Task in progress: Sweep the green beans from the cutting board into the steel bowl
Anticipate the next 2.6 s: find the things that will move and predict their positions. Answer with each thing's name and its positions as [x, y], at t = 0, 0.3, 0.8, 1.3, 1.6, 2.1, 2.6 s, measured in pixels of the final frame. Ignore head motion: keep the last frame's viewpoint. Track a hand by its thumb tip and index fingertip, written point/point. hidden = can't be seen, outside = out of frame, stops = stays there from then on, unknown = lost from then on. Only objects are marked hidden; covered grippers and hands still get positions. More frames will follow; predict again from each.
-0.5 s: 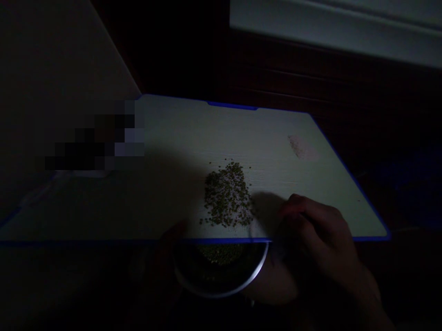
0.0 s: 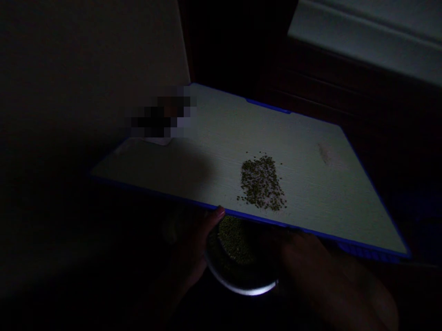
left hand: [223, 207]/[221, 207] [222, 216]/[216, 199] [223, 216]/[221, 195] [225, 216]/[219, 195] [229, 216]/[224, 196] [229, 215]/[226, 203] [229, 215]/[226, 207]
right hand: [284, 254]/[260, 251] [272, 252]/[247, 251] [271, 255]/[255, 259] [272, 259]/[264, 267] [282, 250]/[274, 246] [265, 249]/[257, 251] [266, 246]/[258, 247]

